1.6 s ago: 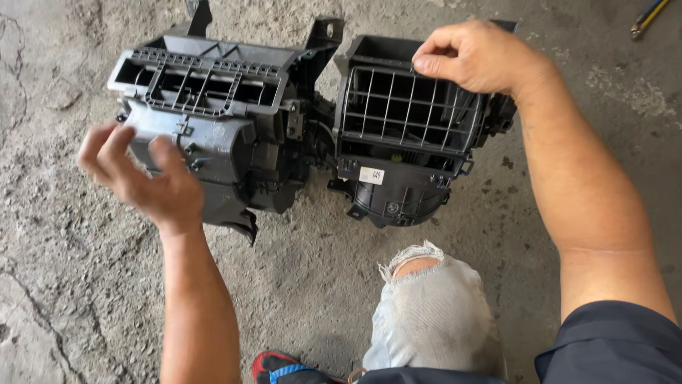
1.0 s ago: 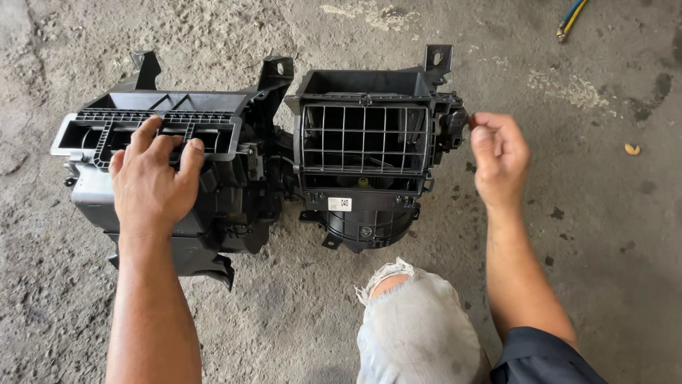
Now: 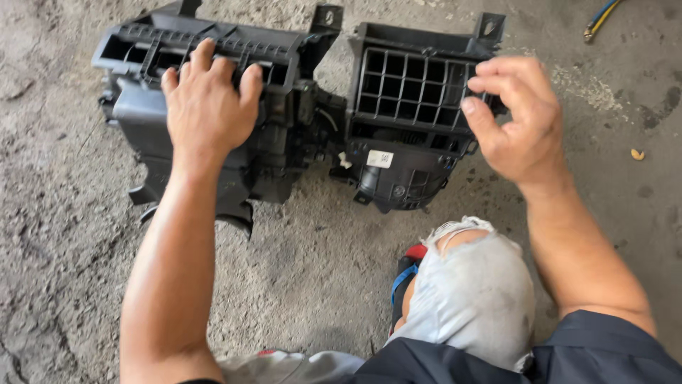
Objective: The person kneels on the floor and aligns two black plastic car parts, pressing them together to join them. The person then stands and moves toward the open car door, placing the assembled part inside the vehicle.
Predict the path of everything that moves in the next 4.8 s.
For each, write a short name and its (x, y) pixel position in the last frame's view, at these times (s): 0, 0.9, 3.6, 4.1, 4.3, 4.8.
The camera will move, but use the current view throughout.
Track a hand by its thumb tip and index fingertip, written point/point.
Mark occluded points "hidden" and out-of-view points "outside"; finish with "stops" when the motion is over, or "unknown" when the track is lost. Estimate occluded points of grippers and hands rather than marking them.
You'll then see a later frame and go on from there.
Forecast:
left hand: (253, 70)/(228, 68) (265, 59)/(241, 65) unknown
right hand: (467, 100)/(479, 91) (381, 165)/(386, 126) (353, 154)/(384, 138) stops

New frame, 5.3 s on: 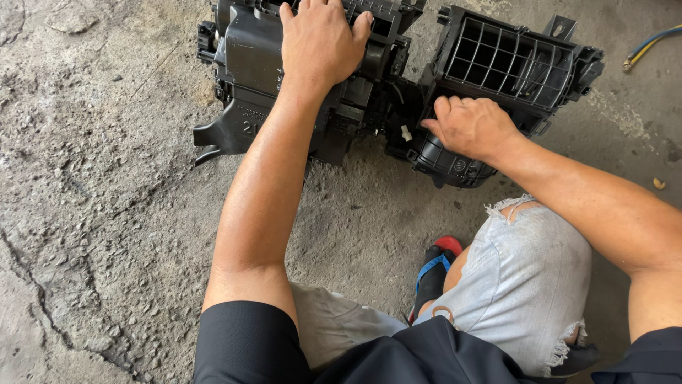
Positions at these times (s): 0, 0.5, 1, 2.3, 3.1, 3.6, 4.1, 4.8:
left hand: (365, 15)/(335, 1) (368, 13)/(335, 17) (364, 14)/(333, 15) (362, 14)/(329, 8) (361, 14)/(330, 14) (363, 17)/(333, 23) (364, 16)/(334, 20) (364, 17)/(336, 2)

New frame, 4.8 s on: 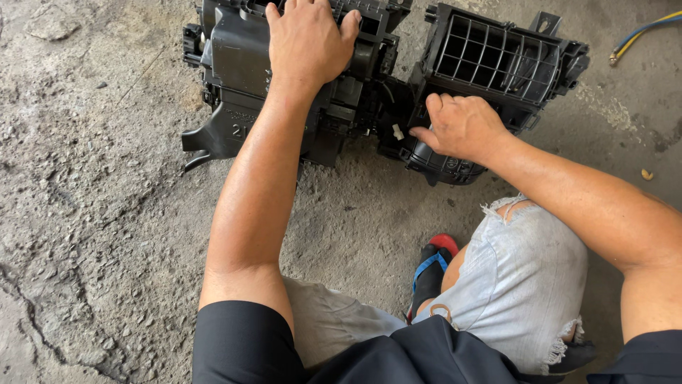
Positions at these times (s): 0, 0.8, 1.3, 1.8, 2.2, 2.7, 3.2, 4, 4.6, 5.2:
black plastic car HVAC housing assembly: (372, 90) (372, 87) (370, 87) (367, 89) (358, 97) (344, 103) (350, 105) (330, 94) (386, 113) (393, 110)
left hand: (353, 14)/outside (352, 11)/(319, 0) (351, 12)/(320, 18) (351, 11)/(319, 10) (346, 20)/(311, 18) (324, 32)/(297, 26) (320, 59)/(303, 59) (310, 129)/(283, 111) (388, 209)/(362, 153) (343, 93)/(306, 41)
right hand: (415, 133)/(442, 114) (415, 134)/(441, 112) (417, 123)/(443, 112) (419, 134)/(440, 110) (629, 3)/(621, 3) (570, 60)/(564, 54) (573, 84)/(571, 77) outside (560, 49)/(552, 38) (453, 49)/(458, 18)

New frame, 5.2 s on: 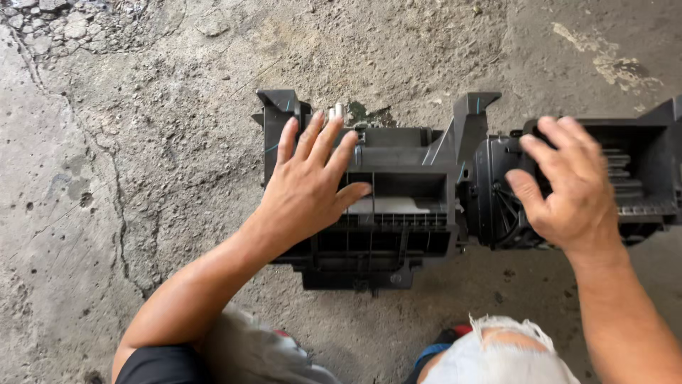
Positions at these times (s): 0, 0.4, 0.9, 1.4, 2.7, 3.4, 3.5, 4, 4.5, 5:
left hand: (374, 185)/(355, 130) (355, 197)/(338, 163) (355, 206)/(329, 167) outside/(316, 325) unknown
right hand: (522, 170)/(538, 141) (516, 186)/(529, 158) (498, 196)/(509, 148) outside/(580, 348) unknown

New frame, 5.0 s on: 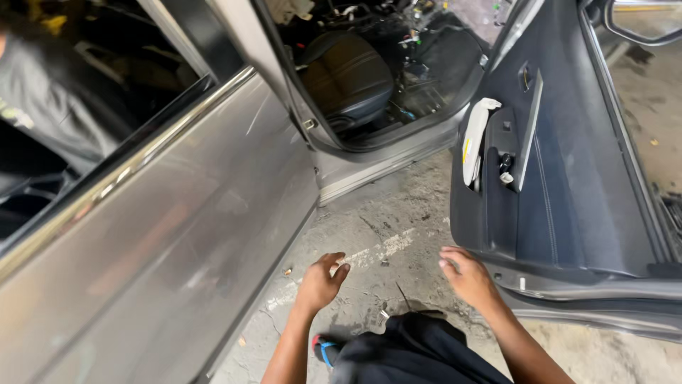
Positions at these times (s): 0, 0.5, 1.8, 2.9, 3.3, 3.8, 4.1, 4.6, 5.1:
left hand: (349, 265)/(344, 254) (375, 196)/(376, 188) (403, 65)/(402, 63) (391, 76)/(387, 78) stops
right hand: (444, 262)/(444, 253) (445, 206)/(446, 201) (415, 94)/(416, 89) outside outside outside outside outside unknown

